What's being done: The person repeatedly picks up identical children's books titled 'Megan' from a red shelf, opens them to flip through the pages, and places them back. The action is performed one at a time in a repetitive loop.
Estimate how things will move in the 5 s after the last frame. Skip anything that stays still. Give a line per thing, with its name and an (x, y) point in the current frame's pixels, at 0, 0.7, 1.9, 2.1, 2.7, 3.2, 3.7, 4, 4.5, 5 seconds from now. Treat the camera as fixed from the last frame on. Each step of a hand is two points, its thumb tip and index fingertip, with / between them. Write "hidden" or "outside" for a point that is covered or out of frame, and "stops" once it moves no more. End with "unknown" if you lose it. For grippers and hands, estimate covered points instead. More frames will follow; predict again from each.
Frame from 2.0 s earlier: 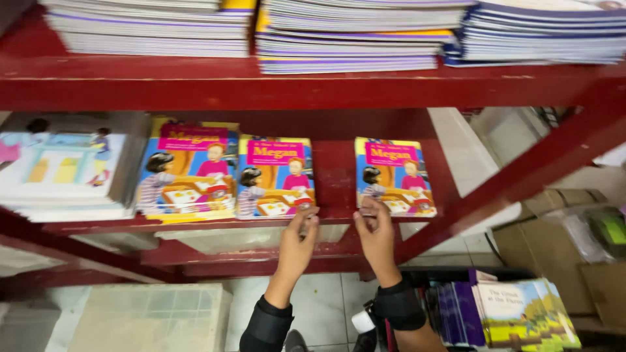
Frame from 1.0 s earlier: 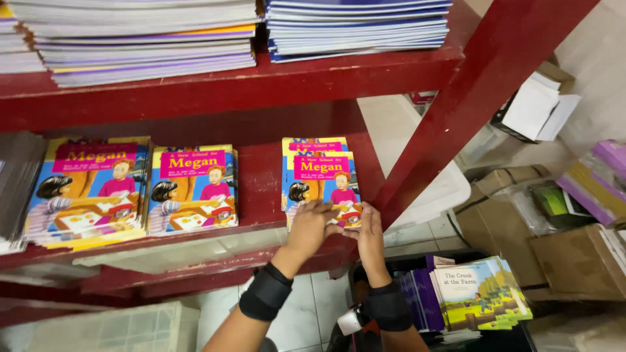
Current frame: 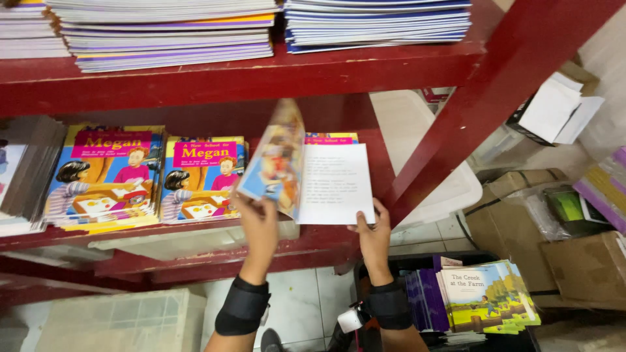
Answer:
Megan children's book: (303, 181) (278, 185) (212, 174) (214, 183) (209, 183) (202, 180) stops
Megan children's book: (331, 139) (331, 139) (331, 139) (331, 139) (331, 139) (331, 139) (331, 139) (331, 139) (335, 187) (338, 195)
left hand: (265, 197)/(240, 182) (257, 229)/(236, 208) (255, 218)/(223, 184) (210, 215)/(196, 195) (211, 225)/(209, 212) (207, 223)/(207, 207) (306, 209)/(308, 189) (351, 195)/(345, 175) (352, 234)/(347, 203) (356, 240)/(354, 213)
right hand: (360, 212)/(372, 199) (315, 218)/(319, 203) (250, 221)/(254, 203) (234, 233)/(234, 212) (245, 225)/(266, 190) (264, 209)/(275, 184) (339, 199)/(338, 192) (357, 210)/(356, 209) (375, 213)/(356, 219) (376, 217)/(343, 220)

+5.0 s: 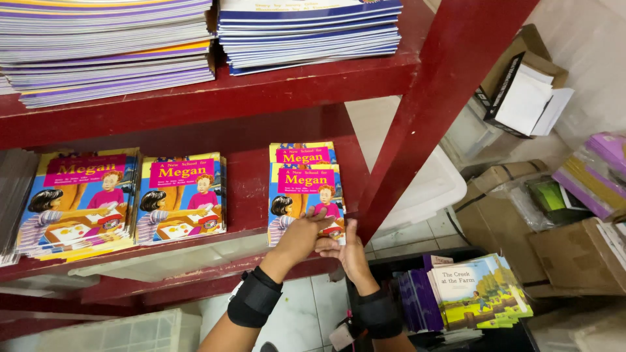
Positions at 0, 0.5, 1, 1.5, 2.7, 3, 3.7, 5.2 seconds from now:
Megan children's book: (306, 203) (305, 201) (282, 197) (288, 195) (259, 204) (248, 203) (201, 208) (176, 201)
left hand: (336, 245)/(333, 219) (270, 207)/(272, 199) (226, 236)/(209, 223) (231, 240)/(220, 230) (225, 249)/(227, 228) (253, 251)/(249, 229) (203, 240)/(216, 238) (278, 236)/(273, 213)
right hand: (355, 221)/(325, 226) (333, 233)/(330, 224) (350, 222)/(348, 214) (321, 227)/(314, 219) (300, 231)/(301, 220) (287, 228)/(303, 207) (241, 250)/(249, 228) (320, 222)/(314, 216)

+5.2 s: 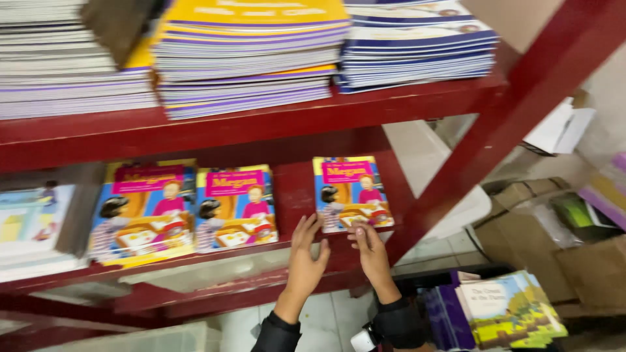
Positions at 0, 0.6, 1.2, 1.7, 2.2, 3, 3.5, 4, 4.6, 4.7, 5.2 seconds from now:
Megan children's book: (352, 194) (349, 197) (359, 206) (364, 204) (328, 203) (305, 202) (311, 207) (322, 198) (265, 206) (264, 209) (250, 212)
left hand: (325, 241)/(320, 219) (369, 237)/(364, 213) (381, 247)/(375, 225) (353, 212)/(348, 199) (276, 239)/(252, 227) (278, 244)/(273, 225) (275, 247)/(278, 228) (340, 249)/(330, 226) (262, 238)/(248, 225) (255, 241)/(236, 230) (238, 251)/(222, 234)
right hand: (360, 229)/(352, 224) (391, 224)/(373, 231) (402, 222)/(370, 228) (380, 229)/(374, 225) (387, 228)/(385, 222) (340, 240)/(344, 224) (344, 241)/(345, 226) (350, 227)/(360, 204) (294, 254)/(295, 234) (292, 252)/(299, 229) (284, 246)/(298, 217)

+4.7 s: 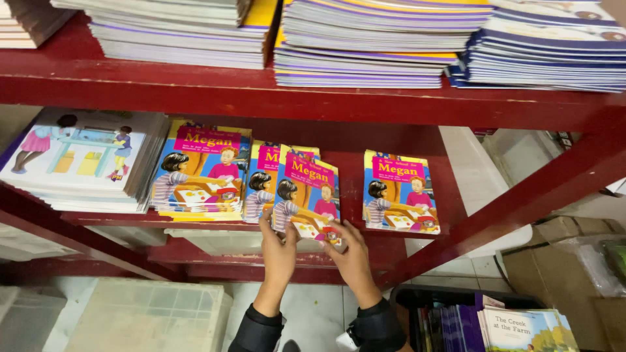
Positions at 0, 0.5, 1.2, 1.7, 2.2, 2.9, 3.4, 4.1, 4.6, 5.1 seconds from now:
Megan children's book: (307, 196) (293, 195) (284, 185) stops
Megan children's book: (400, 193) (400, 193) (400, 193) (400, 193) (400, 193) (401, 210) (402, 211) (407, 209) (381, 204) (387, 205)
left hand: (289, 225)/(272, 210) (271, 231)/(258, 211) (289, 235)/(273, 206) (362, 228)/(363, 208) (409, 232)/(412, 204) (408, 257)/(404, 230) (410, 256)/(404, 232) (380, 208)/(378, 207) (310, 224)/(293, 205) (311, 238)/(299, 219)
right hand: (323, 243)/(333, 222) (316, 235)/(334, 209) (330, 228)/(345, 205) (391, 225)/(398, 214) (414, 228)/(416, 231) (424, 228)/(414, 231) (433, 233)/(416, 233) (410, 241)/(418, 233) (425, 240)/(435, 235) (404, 244)/(417, 227)

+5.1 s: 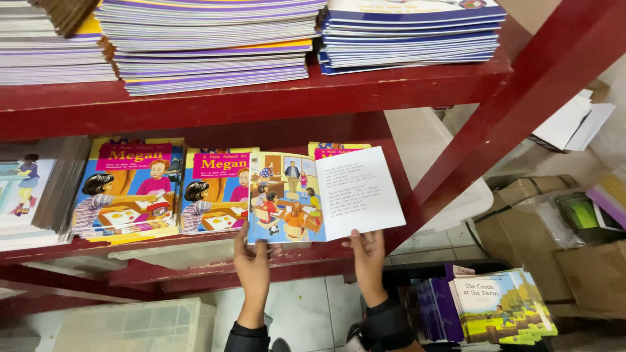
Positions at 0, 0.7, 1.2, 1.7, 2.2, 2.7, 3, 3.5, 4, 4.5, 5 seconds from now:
Megan children's book: (325, 196) (304, 202) (308, 194) (248, 194) (224, 195) (218, 191) stops
Megan children's book: (335, 148) (335, 148) (335, 148) (335, 148) (335, 148) (335, 148) (335, 148) (335, 148) (362, 197) (371, 196) (368, 195)
left hand: (261, 239)/(248, 221) (281, 243)/(271, 223) (285, 242)/(283, 225) (240, 225)/(241, 219) (220, 237)/(217, 220) (231, 235)/(220, 211) (280, 226)/(282, 216) (349, 215)/(347, 196) (359, 236)/(356, 215) (362, 234)/(358, 219) (309, 202)/(306, 196)
right hand: (355, 231)/(367, 213) (329, 243)/(335, 223) (333, 228)/(358, 204) (261, 243)/(260, 228) (262, 231)/(277, 203) (273, 230)/(283, 204) (321, 221)/(327, 208) (361, 223)/(365, 214) (378, 217)/(370, 211) (388, 214)/(371, 210) (366, 223)/(380, 204)

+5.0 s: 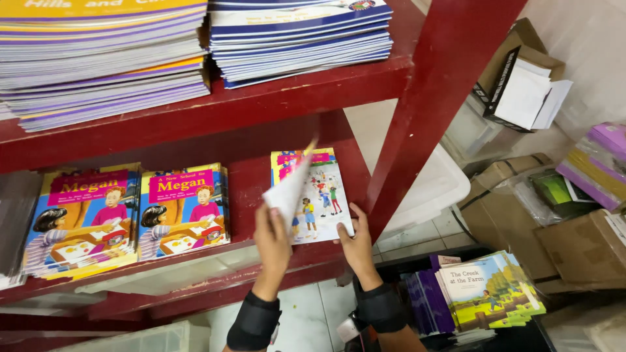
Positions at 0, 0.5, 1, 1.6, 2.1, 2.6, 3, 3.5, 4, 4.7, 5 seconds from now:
Megan children's book: (311, 200) (274, 205) (275, 200) (242, 204) (249, 204) (206, 202) (189, 216) (183, 213) stops
left hand: (274, 210)/(272, 204) (220, 250)/(198, 235) (227, 251)/(214, 232) (229, 249)/(222, 231) (241, 254)/(237, 233) (216, 247)/(211, 229) (186, 244)/(179, 234) (196, 261)/(189, 241) (202, 256)/(194, 234) (316, 224)/(311, 201) (332, 228)/(329, 199)
right hand: (338, 224)/(351, 204) (341, 223)/(357, 207) (302, 234)/(312, 212) (284, 243)/(291, 227) (293, 233)/(316, 209) (236, 263)/(228, 254) (240, 248)/(244, 228) (235, 244)/(239, 225) (251, 235)/(252, 217) (337, 219)/(342, 203) (347, 219)/(351, 204)

